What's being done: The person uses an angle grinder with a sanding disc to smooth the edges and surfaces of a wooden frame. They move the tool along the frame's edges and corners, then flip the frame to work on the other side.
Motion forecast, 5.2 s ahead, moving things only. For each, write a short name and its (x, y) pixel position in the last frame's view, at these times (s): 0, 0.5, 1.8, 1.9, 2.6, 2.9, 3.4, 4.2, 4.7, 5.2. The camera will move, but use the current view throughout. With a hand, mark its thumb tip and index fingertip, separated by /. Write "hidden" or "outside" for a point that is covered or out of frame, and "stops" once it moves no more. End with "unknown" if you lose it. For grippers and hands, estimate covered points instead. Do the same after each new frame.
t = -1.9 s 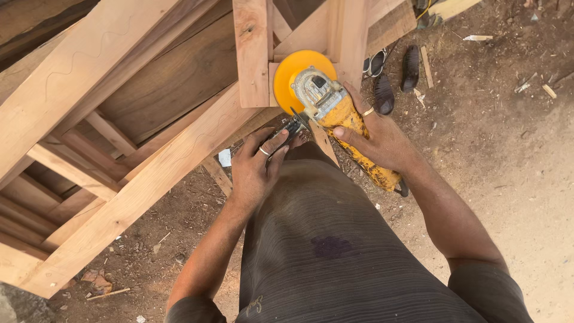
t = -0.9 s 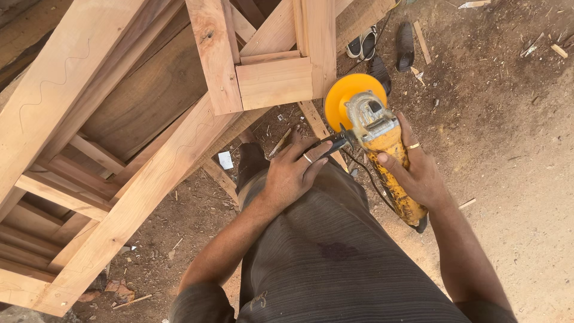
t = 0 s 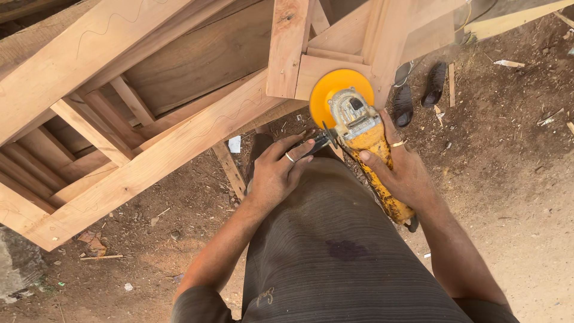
yellow angle grinder with sanding disc: (363, 136) (383, 145) (356, 107) (366, 109) (400, 115) (396, 131) (392, 107) (400, 142) (364, 118) (371, 121)
left hand: (310, 161)/(311, 143) (329, 160)/(332, 142) (303, 135)/(303, 115) (312, 137)/(314, 117) (346, 137)/(350, 119) (344, 149)/(348, 132) (340, 127)/(344, 110) (348, 157)/(354, 140) (310, 140)/(311, 122) (319, 142)/(320, 123)
right hand: (364, 153)/(388, 110) (381, 159)/(408, 124) (355, 119)/(375, 75) (367, 123)/(384, 81) (402, 128)/(423, 93) (397, 144)/(417, 111) (395, 121)/(413, 93) (400, 154)/(417, 124) (365, 131)/(387, 93) (371, 134)/(392, 99)

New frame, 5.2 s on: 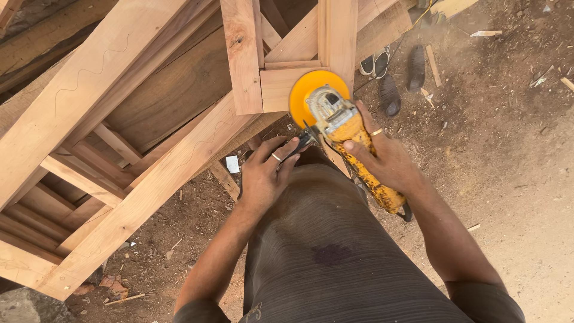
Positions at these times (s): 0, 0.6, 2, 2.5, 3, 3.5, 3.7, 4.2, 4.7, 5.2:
yellow angle grinder with sanding disc: (345, 130) (384, 142) (369, 127) (399, 144) (298, 104) (268, 72) (273, 118) (315, 116) (341, 118) (351, 127)
left hand: (298, 158)/(295, 140) (330, 158)/(333, 140) (321, 155)/(320, 138) (345, 159)/(348, 141) (251, 142)/(263, 111) (224, 118)/(229, 87) (235, 162)/(238, 134) (283, 160)/(281, 127) (293, 153)/(306, 125) (301, 156)/(317, 131)
right hand: (348, 142)/(365, 104) (385, 153)/(406, 119) (371, 141)/(389, 103) (401, 153)/(420, 122) (300, 110)/(309, 65) (278, 84)/(288, 39) (278, 128)/(280, 82) (322, 125)/(329, 84) (347, 127)/(359, 89) (355, 134)/(368, 98)

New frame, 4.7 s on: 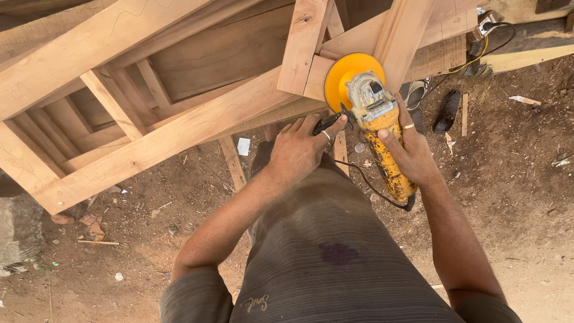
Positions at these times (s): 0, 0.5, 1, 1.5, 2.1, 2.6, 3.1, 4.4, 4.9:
yellow angle grinder with sanding disc: (379, 120) (387, 131) (392, 161) (422, 207) (429, 182) (426, 167) (415, 112) (406, 36) (397, 33)
small wooden frame with one crossbar: (352, 38) (352, 38) (352, 38) (354, 5) (284, 13) (272, 7) stops
left hand: (324, 144)/(345, 118) (331, 149)/(354, 127) (336, 171)/(360, 152) (361, 118)/(367, 69) (204, 100)/(220, 70) (323, 117)/(314, 85) (345, 114)/(362, 89) (341, 51)/(359, 23) (330, 51)/(348, 22)
right hand: (383, 130)/(401, 98) (389, 140)/(408, 108) (387, 173)/(412, 143) (400, 218)/(433, 205) (409, 196)/(435, 180) (405, 184)/(434, 159) (394, 139)/(438, 97) (410, 35)/(436, 1) (393, 49)/(411, 35)

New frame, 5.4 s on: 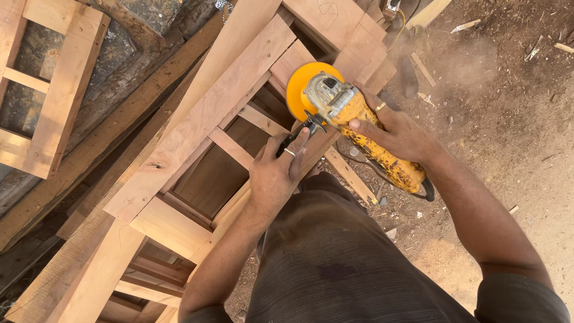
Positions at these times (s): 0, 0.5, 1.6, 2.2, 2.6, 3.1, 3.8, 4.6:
yellow angle grinder with sanding disc: (351, 111) (364, 144) (384, 122) (365, 74) (374, 98) (379, 117) (395, 114) (399, 108)
left hand: (304, 151)/(306, 129) (317, 178)/(321, 159) (335, 145)/(341, 123) (317, 108)/(318, 85) (328, 130)/(329, 106) (329, 147)/(331, 123) (349, 144)/(349, 121) (353, 142)/(353, 120)
right hand: (353, 124)/(362, 84) (365, 155)/(372, 115) (388, 133)/(402, 99) (370, 85)/(382, 47) (381, 111)/(393, 72) (380, 128)/(396, 94) (401, 126)/(413, 88) (406, 118)/(413, 78)

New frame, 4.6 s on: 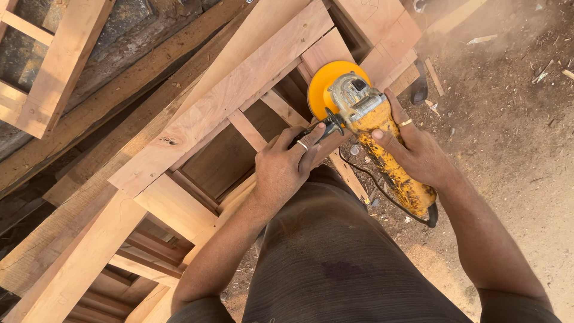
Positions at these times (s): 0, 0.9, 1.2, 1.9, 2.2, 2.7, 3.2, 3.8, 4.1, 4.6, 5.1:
yellow angle grinder with sanding disc: (371, 119) (374, 159) (389, 169) (409, 179) (428, 177) (429, 167) (424, 166) (414, 160) (384, 156) (339, 151) (338, 148)
small wooden frame with one crossbar: (248, 131) (248, 131) (248, 131) (248, 131) (229, 96) (190, 51) outside (224, 11) (271, 71) stops
left hand: (320, 147)/(323, 125) (324, 179)/(329, 158) (333, 178)/(338, 157) (297, 122)/(272, 99) (243, 98)/(210, 101) (208, 70)/(180, 31) (289, 86)/(268, 36) (263, 135)/(243, 103) (322, 187)/(311, 161) (300, 188)/(291, 170) (301, 188)/(290, 170)
right hand: (377, 132)/(392, 91) (378, 169)/(395, 132) (373, 192)/(412, 146) (391, 199)/(413, 180) (408, 192)/(438, 173) (409, 182)/(443, 167) (399, 179)/(436, 160) (392, 181)/(428, 144) (375, 181)/(412, 124) (346, 168)/(362, 123) (343, 162)/(355, 116)

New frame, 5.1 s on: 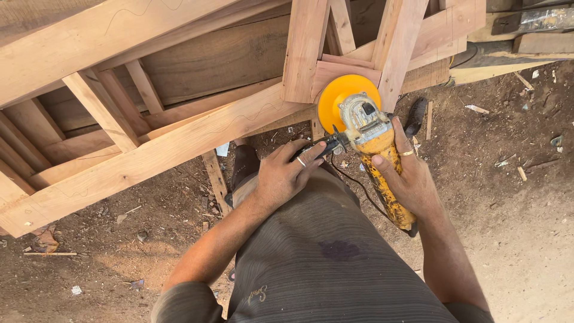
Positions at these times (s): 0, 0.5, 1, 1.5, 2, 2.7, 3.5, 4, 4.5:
yellow angle grinder with sanding disc: (375, 141) (369, 135) (376, 137) (389, 142) (400, 145) (413, 140) (362, 104) (355, 95) (348, 85)
left hand: (320, 166)/(322, 144) (318, 161)/(322, 140) (326, 161)/(329, 140) (339, 163)/(343, 141) (349, 166)/(354, 143) (359, 157)/(367, 135) (311, 135)/(313, 112) (304, 130)/(307, 107) (296, 121)/(298, 96)
right hand: (373, 156)/(397, 119) (371, 152)/(392, 114) (377, 153)/(400, 118) (390, 156)/(413, 122) (400, 159)/(424, 127) (413, 155)/(438, 123) (366, 119)/(386, 79) (360, 114)/(381, 76) (353, 102)/(372, 63)

